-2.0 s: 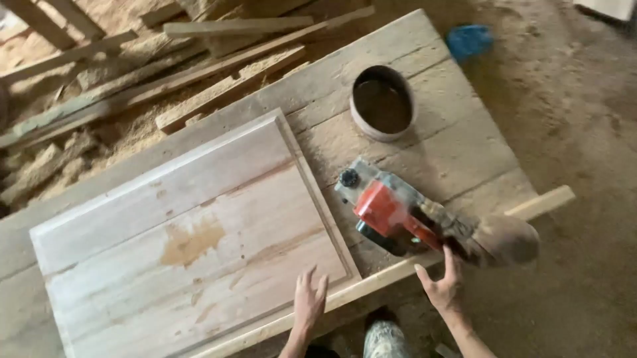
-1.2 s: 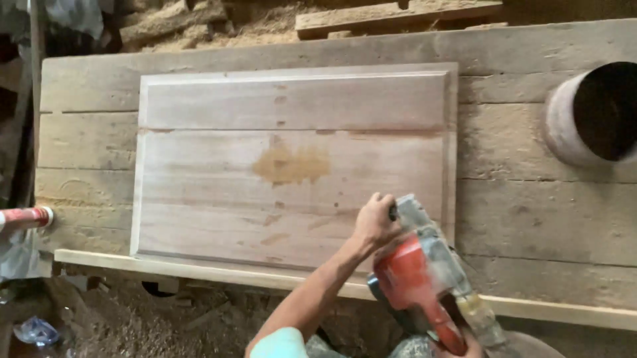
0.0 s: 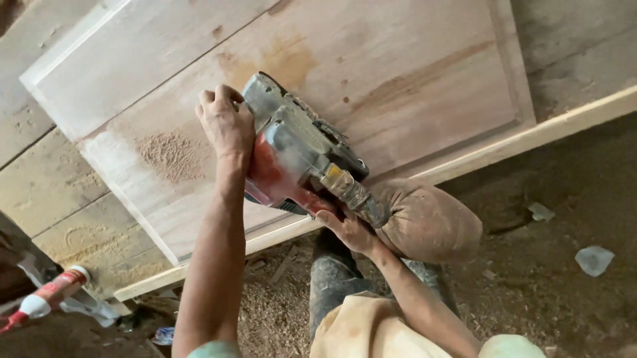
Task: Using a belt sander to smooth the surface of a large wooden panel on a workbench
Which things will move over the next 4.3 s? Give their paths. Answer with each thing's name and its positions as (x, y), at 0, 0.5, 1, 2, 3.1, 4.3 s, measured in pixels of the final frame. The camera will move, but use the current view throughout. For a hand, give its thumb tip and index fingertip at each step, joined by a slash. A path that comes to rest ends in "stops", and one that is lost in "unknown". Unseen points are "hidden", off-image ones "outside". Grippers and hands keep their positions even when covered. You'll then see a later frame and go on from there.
red and gray belt sander with dust bag: (299, 157) (442, 96) (505, 46) (235, 163) (164, 234) (189, 214)
left hand: (240, 108)/(235, 102) (390, 8)/(403, 2) outside (187, 98)/(191, 79) (113, 197)/(110, 201) (145, 166)/(146, 159)
right hand: (306, 202)/(311, 186) (458, 169)/(437, 144) (510, 124)/(471, 130) (258, 219)/(258, 227) (195, 269)/(198, 256) (220, 257)/(231, 268)

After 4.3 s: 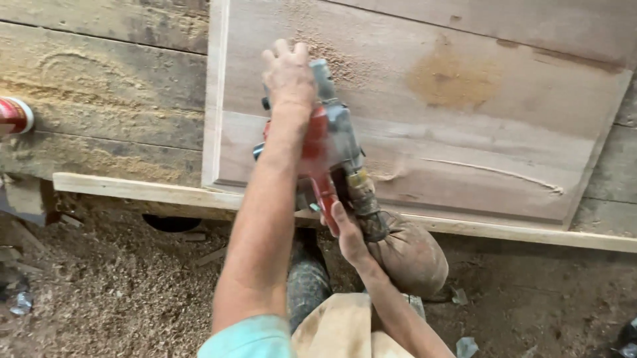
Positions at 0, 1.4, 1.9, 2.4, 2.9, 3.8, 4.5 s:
red and gray belt sander with dust bag: (326, 142) (467, 144) (612, 171) (620, 201) (503, 177) (229, 155) (441, 164)
right hand: (339, 204)/(322, 221) (476, 183)/(439, 180) (597, 211)/(561, 220) (610, 246)/(571, 228) (472, 223)/(442, 237) (238, 211)/(229, 189) (451, 213)/(434, 211)

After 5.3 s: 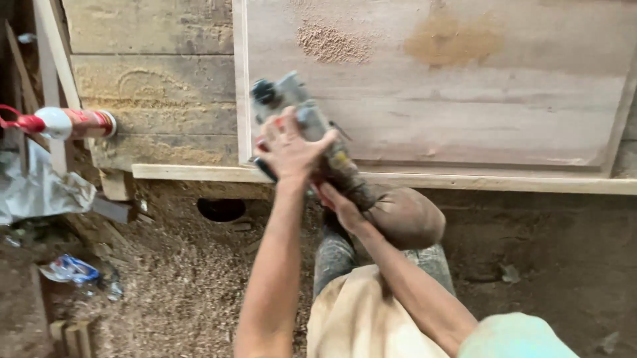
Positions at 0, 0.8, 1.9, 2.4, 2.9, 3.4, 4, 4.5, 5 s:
red and gray belt sander with dust bag: (307, 137) (346, 156) outside (556, 143) (394, 139) (447, 134) (626, 152) outside (460, 101)
left hand: (333, 138)/(293, 111) (366, 155)/(325, 130) outside (589, 170)/(583, 118) (414, 146)/(385, 108) (450, 143)/(418, 103) outside outside (482, 109)/(446, 66)
right hand: (321, 184)/(312, 180) (361, 191)/(341, 185) outside/(605, 198) (526, 184)/(485, 189) (430, 172)/(406, 179) (488, 171)/(435, 170) (596, 199)/(570, 202) (614, 179)/(588, 171) (467, 130)/(424, 139)

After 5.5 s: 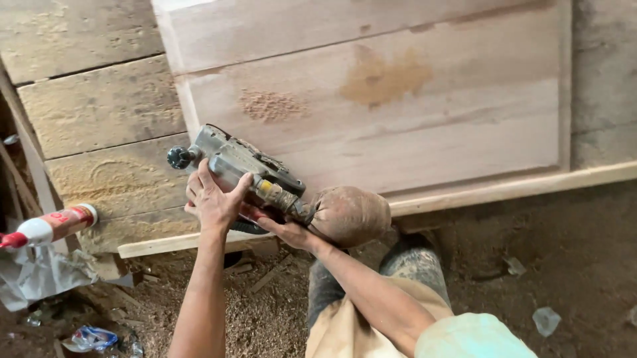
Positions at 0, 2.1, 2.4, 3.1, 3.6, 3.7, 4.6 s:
red and gray belt sander with dust bag: (239, 181) (607, 36) (534, 54) (263, 108) (194, 145) (204, 139) (489, 77)
right hand: (265, 198)/(256, 202) (614, 77)/(569, 87) (543, 101)/(506, 107) (276, 153)/(278, 153) (188, 172)/(196, 177) (197, 167)/(206, 170) (516, 121)/(479, 114)

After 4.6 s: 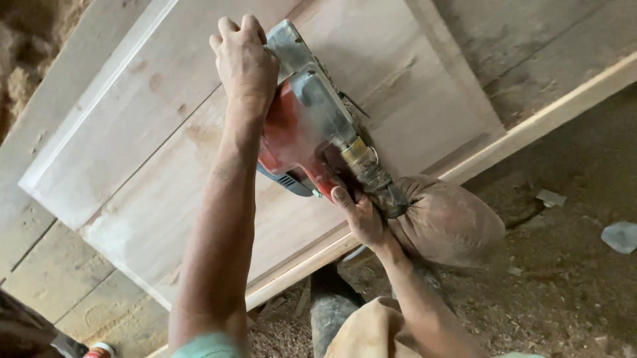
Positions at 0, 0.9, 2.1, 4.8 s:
red and gray belt sander with dust bag: (311, 124) (373, 99) (139, 305) (252, 187)
left hand: (251, 53)/(257, 42) (340, 11)/outside (106, 286)/(100, 285) (205, 126)/(209, 122)
right hand: (336, 192)/(324, 169) (387, 175)/(370, 190) (138, 355)/(157, 336) (273, 253)/(271, 241)

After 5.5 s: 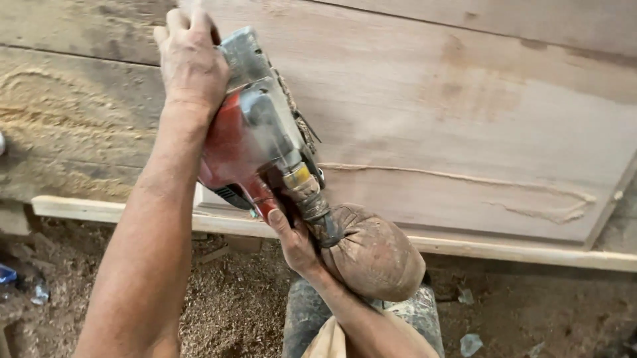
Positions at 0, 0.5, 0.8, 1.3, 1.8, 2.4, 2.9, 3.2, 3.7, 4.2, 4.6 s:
red and gray belt sander with dust bag: (256, 134) (215, 157) (334, 165) (285, 173) (205, 162) (316, 169) (190, 144) (209, 106) (429, 158) (636, 190) outside
left hand: (206, 50)/(209, 35) (148, 92)/(141, 79) (300, 112)/(283, 75) (270, 116)/(250, 86) (154, 80)/(144, 77) (289, 95)/(281, 71) (120, 83)/(117, 67) (140, 26)/(138, 8) (333, 86)/(314, 61) (366, 169)/(331, 157) (372, 167)/(337, 155)
right hand: (274, 212)/(271, 184) (242, 224)/(235, 196) (351, 230)/(337, 230) (291, 234)/(277, 235) (221, 228)/(226, 198) (331, 228)/(313, 235) (206, 212)/(194, 188) (232, 185)/(225, 158) (436, 214)/(411, 211) (624, 247)/(581, 232) outside/(617, 214)

